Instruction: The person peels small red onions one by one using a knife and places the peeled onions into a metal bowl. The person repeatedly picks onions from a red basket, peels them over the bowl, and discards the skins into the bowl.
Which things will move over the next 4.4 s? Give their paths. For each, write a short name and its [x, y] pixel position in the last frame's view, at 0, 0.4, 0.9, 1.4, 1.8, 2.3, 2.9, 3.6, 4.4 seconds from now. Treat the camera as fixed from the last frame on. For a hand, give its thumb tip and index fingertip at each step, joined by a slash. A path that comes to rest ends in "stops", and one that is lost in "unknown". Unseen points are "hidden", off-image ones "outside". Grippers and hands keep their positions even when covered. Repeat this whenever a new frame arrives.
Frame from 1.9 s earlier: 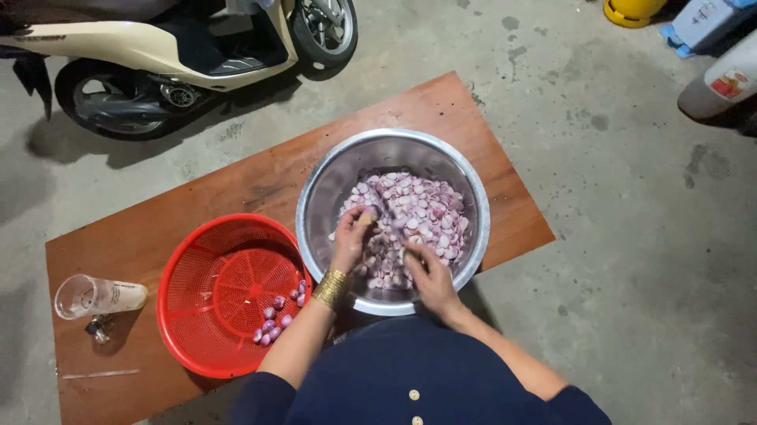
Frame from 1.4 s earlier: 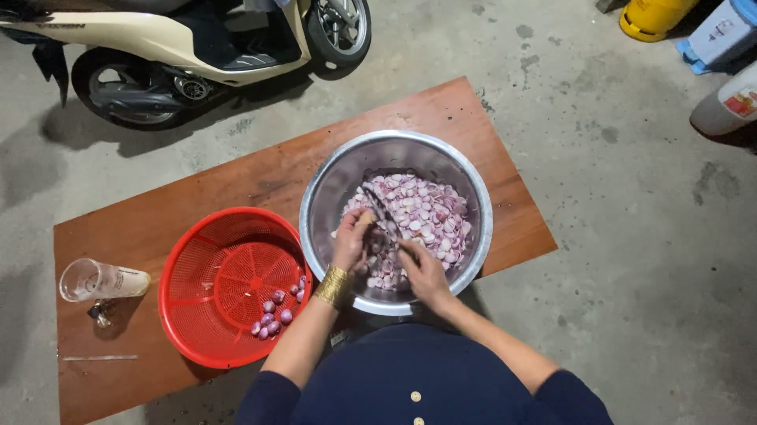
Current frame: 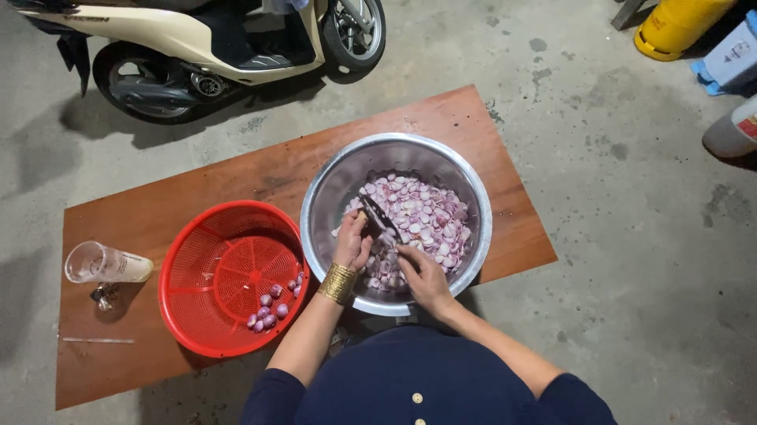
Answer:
knife with dark blade and wooden handle: [387, 226] [383, 230] [387, 221] [387, 226] [383, 225] [395, 218] [393, 233] [399, 229] [411, 224]
small red onion: [363, 215] [356, 212] [365, 212] [361, 209] [361, 210] [378, 213] [373, 214] [382, 212] hidden
left hand: [358, 213]/[358, 211] [347, 208]/[348, 208] [364, 208]/[365, 209] [361, 218]/[363, 203] [361, 206]/[363, 207] [378, 207]/[381, 207] [370, 210]/[373, 206] [384, 206]/[385, 208] [420, 238]/[423, 227]
right hand: [398, 260]/[396, 246] [400, 261]/[396, 249] [399, 250]/[397, 237] [402, 260]/[398, 245] [399, 256]/[396, 243] [407, 245]/[404, 233] [409, 262]/[405, 248] [410, 254]/[407, 240] [426, 263]/[425, 240]

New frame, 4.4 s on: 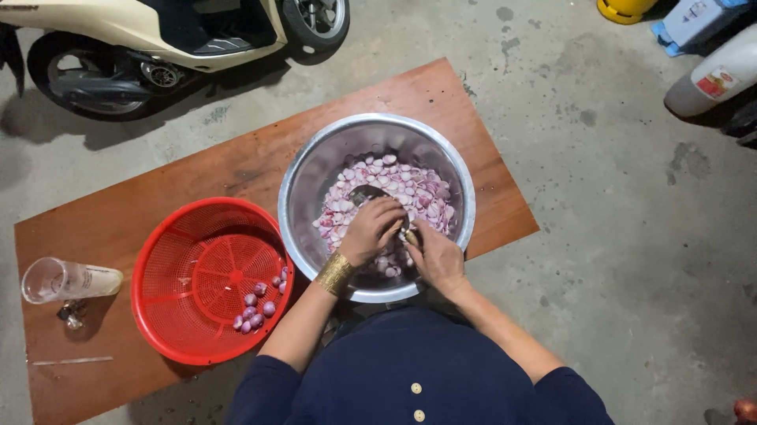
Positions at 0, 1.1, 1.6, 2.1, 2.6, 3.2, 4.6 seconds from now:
knife with dark blade and wooden handle: [390, 209] [408, 214] [439, 208] [466, 256] [443, 217] [472, 232] [373, 220]
left hand: [401, 222]/[403, 211] [362, 207]/[357, 210] [364, 192]/[357, 194] [399, 157]/[393, 156] [369, 163]/[362, 167] [420, 170]/[414, 163] [351, 212]/[347, 199]
right hand: [409, 247]/[406, 224] [425, 248]/[436, 215] [448, 242]/[462, 213] [470, 262]/[469, 253] [450, 238]/[452, 229] [477, 257]/[479, 249] [397, 250]/[397, 240]

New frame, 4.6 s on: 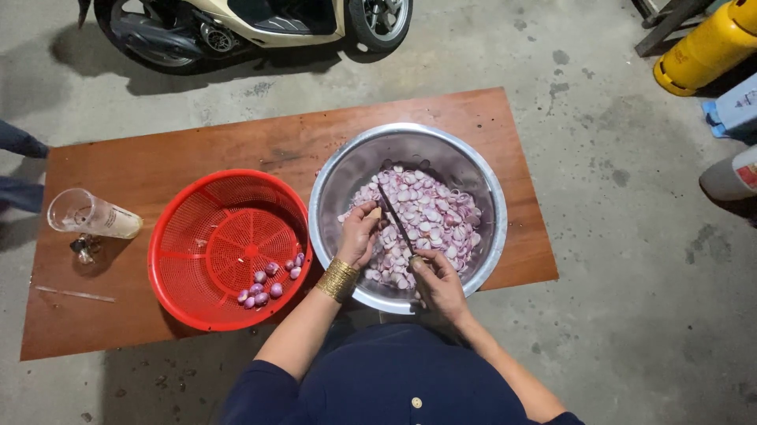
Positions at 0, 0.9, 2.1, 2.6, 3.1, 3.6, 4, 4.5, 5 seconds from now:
small red onion piece: [377, 210] [370, 207] [371, 215] [373, 211] [389, 217] [391, 221] stops
left hand: [378, 215]/[376, 202] [370, 204]/[373, 204] [372, 211]/[374, 211] [371, 210]/[375, 208] [390, 213]/[391, 214] [394, 227]/[390, 215] [400, 224]/[394, 216] [392, 214]/[387, 208] [389, 225]/[389, 212]
right hand: [416, 263]/[417, 254] [405, 261]/[407, 247] [408, 267]/[412, 254] [410, 269]/[414, 253] [414, 254]/[417, 243] [412, 251]/[415, 243] [415, 248]/[417, 243] [414, 256]/[418, 246] [425, 263]/[425, 244]

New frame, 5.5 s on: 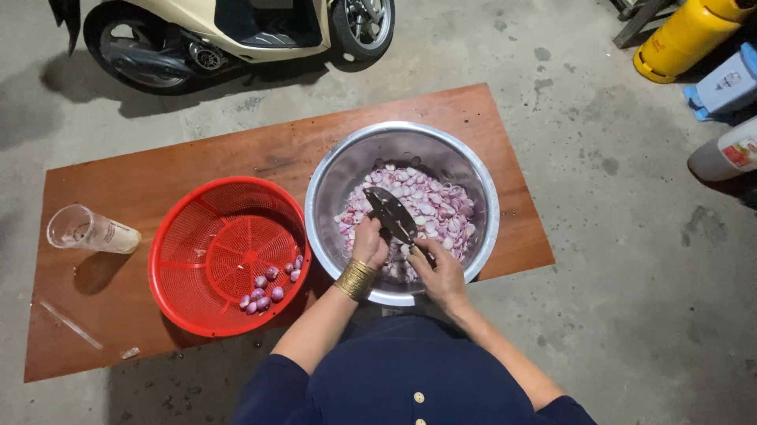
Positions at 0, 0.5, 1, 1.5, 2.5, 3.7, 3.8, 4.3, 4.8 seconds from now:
knife with dark blade and wooden handle: [399, 223] [399, 227] [406, 214] [414, 212] [465, 219] [405, 214] [406, 215] [456, 214] [466, 219]
left hand: [386, 215]/[386, 207] [390, 216]/[392, 207] [390, 212]/[389, 208] [395, 223]/[391, 215] [425, 220]/[428, 214] [398, 219]/[396, 207] [392, 216]/[389, 210] [379, 229]/[379, 225] [376, 231]/[376, 227]
right hand: [412, 256]/[416, 241] [412, 263]/[417, 245] [419, 253]/[422, 237] [424, 244]/[430, 231] [471, 251]/[473, 242] [417, 249]/[421, 236] [417, 249]/[421, 237] [462, 240]/[467, 233] [470, 244]/[474, 236]

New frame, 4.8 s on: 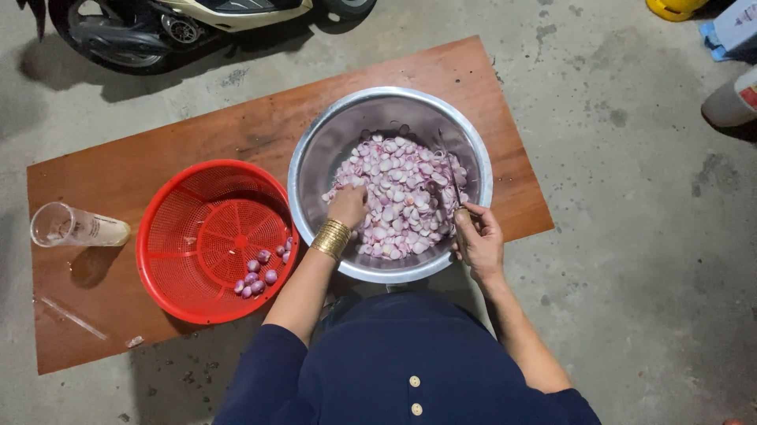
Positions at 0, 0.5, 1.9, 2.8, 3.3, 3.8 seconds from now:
knife with dark blade and wooden handle: [455, 189] [415, 196] [390, 194] [389, 200] [386, 201] [392, 198]
small red onion piece: hidden [377, 177] [370, 181] [360, 180] [354, 178] [366, 194]
left hand: [367, 206]/[366, 202] [382, 183]/[374, 177] [369, 177]/[370, 179] [369, 183]/[363, 176] [366, 184]/[360, 175] [372, 193]/[369, 188]
right hand: [460, 215]/[464, 206] [426, 225]/[432, 213] [411, 223]/[413, 213] [406, 240]/[410, 222] [400, 244]/[402, 226] [410, 231]/[414, 217]

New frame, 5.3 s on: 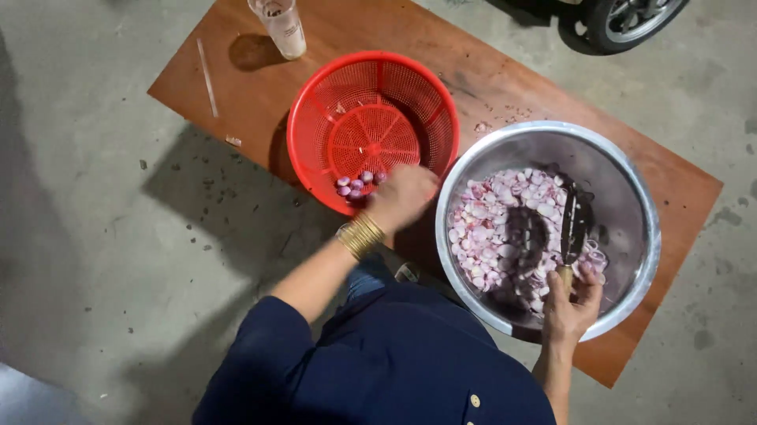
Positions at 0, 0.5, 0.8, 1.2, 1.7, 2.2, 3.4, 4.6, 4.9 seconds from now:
knife with dark blade and wooden handle: [570, 242] [541, 234] [515, 239] [527, 236] [535, 233] [518, 243] [538, 231] [534, 243] [537, 246]
small red onion: hidden hidden [468, 186] [509, 199] [519, 224] [508, 200] [517, 217] stops
left hand: [430, 188]/[423, 195] [372, 184]/[370, 179] [469, 188]/[470, 174] [517, 210]/[516, 196] [523, 232]/[525, 213] [512, 212]/[514, 198] [519, 220]/[523, 205] [517, 214]/[518, 208] [516, 216]/[517, 209]
right hand: [550, 271]/[588, 265] [532, 268]/[547, 259] [506, 266]/[519, 257] [511, 279]/[523, 267] [522, 274]/[529, 264] [506, 283]/[516, 272] [522, 270]/[531, 261] [517, 282]/[528, 273] [518, 285]/[529, 276]

